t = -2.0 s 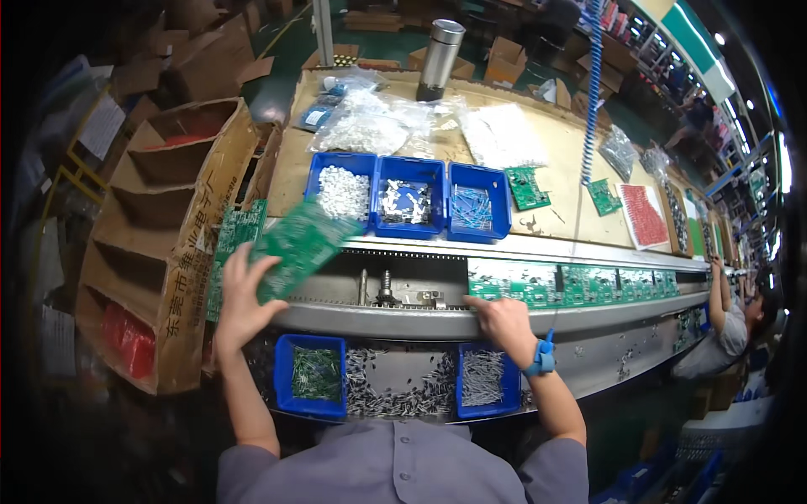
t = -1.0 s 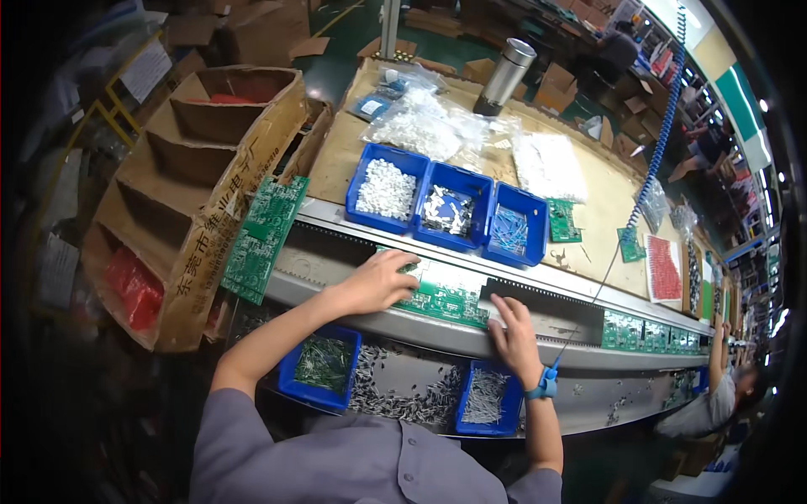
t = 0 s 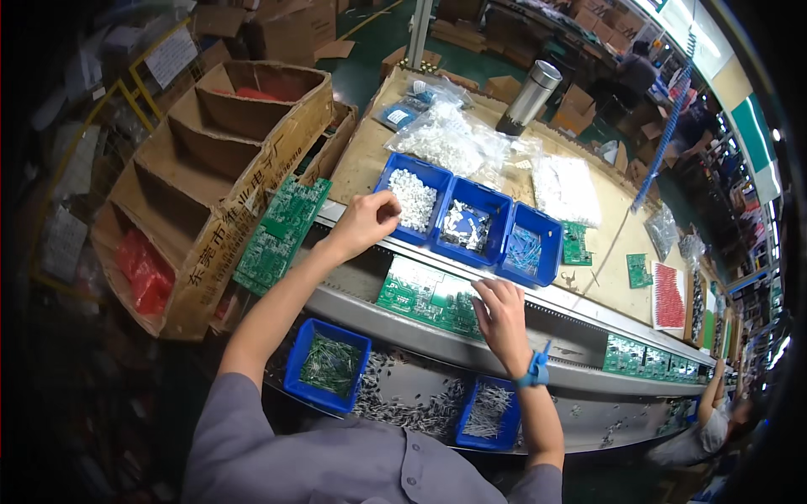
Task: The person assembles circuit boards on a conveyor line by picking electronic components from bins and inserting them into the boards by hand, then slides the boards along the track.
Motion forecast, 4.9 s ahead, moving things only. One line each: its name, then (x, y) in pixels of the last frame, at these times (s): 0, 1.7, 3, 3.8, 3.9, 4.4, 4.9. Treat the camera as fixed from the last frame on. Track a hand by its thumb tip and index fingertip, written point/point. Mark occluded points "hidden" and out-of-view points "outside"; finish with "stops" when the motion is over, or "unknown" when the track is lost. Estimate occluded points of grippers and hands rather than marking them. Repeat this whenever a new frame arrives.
left hand: (396, 218)/(394, 214) (391, 272)/(397, 262) (383, 337)/(393, 310) (386, 326)/(394, 308) (400, 302)/(404, 290) (473, 235)/(475, 235) (470, 234)/(475, 235)
right hand: (474, 300)/(475, 283) (428, 230)/(425, 228) (458, 294)/(458, 292) (476, 225)/(477, 227) (477, 239)/(479, 238) (469, 297)/(469, 291) (463, 293)/(462, 289)

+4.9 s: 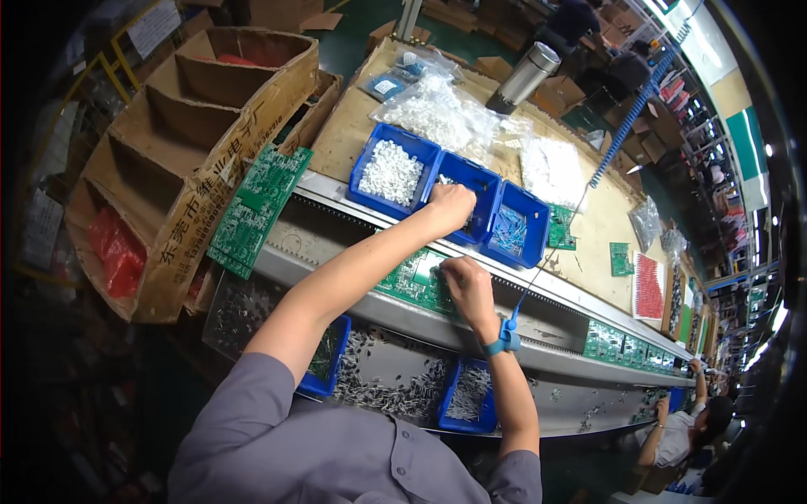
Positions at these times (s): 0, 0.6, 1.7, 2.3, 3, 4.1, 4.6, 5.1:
small blue resistor: hidden hidden hidden hidden hidden hidden (519, 226) (453, 267)
left hand: (454, 211)/(460, 212) (461, 198)/(463, 198) (381, 228)/(383, 225) (369, 239)/(372, 235) (372, 241)/(374, 236) (388, 280)/(391, 275) (400, 280)/(403, 274) (447, 266)/(450, 264)
right hand: (446, 271)/(446, 267) (441, 272)/(439, 270) (451, 287)/(442, 268) (449, 285)/(440, 268) (448, 287)/(441, 269) (499, 231)/(504, 228) (520, 228)/(524, 225) (451, 280)/(452, 273)

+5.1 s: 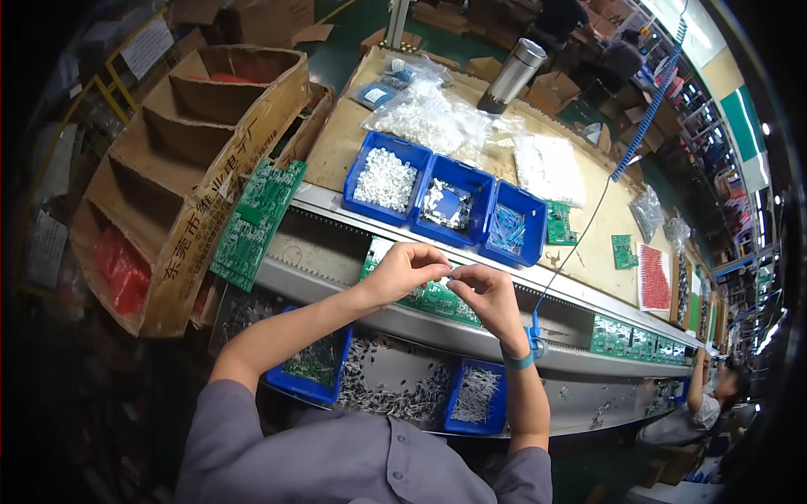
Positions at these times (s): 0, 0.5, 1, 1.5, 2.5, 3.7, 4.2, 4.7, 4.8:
small blue resistor: (450, 271) (390, 229) (385, 233) (387, 239) (383, 241) hidden hidden hidden hidden
small blue resistor: hidden (516, 220) (515, 238) (516, 261) (503, 276) (449, 262) (446, 266) stops
left hand: (444, 270)/(448, 267) (386, 234)/(384, 228) (379, 234)/(378, 229) (381, 238)/(382, 232) (379, 239)/(379, 235) (373, 397)/(384, 386) (381, 384)/(384, 381) (389, 381)/(391, 378) (388, 381)/(391, 378)
right hand: (449, 284)/(450, 277) (519, 219)/(520, 215) (514, 246)/(518, 232) (519, 265)/(518, 257) (510, 277)/(510, 269) (453, 261)/(452, 255) (451, 266)/(450, 260) stops

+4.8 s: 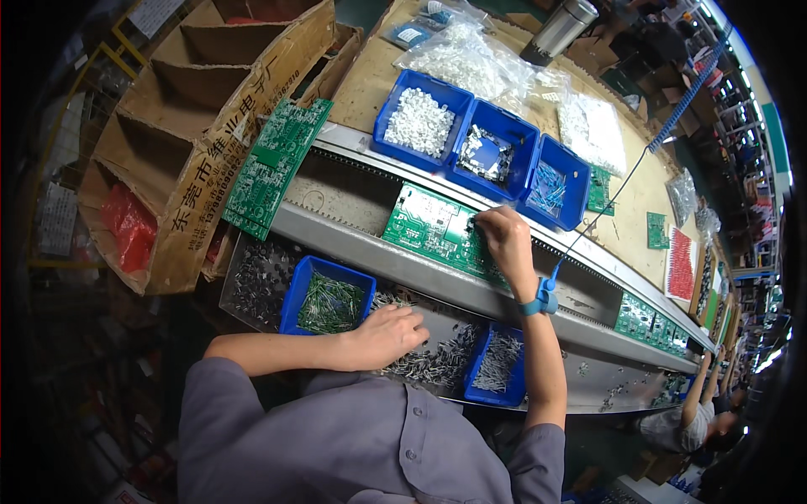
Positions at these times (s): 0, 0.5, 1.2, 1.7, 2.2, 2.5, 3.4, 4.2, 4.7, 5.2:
left hand: (408, 340)/(413, 338) (403, 274)/(408, 269) (408, 212)/(418, 202) (408, 208)/(420, 201) (406, 328)/(420, 316) (398, 345)/(408, 340) (406, 339)/(408, 337) (410, 290)/(418, 288) (413, 290)/(416, 289) (417, 212)/(425, 205)
right hand: (480, 223)/(479, 218) (458, 313)/(452, 308) (427, 346)/(427, 340) (436, 339)/(434, 332) (491, 251)/(491, 246) (490, 244)/(487, 237) (487, 245)/(487, 234) (438, 343)/(437, 340) (438, 337)/(439, 332) (434, 334)/(433, 327)

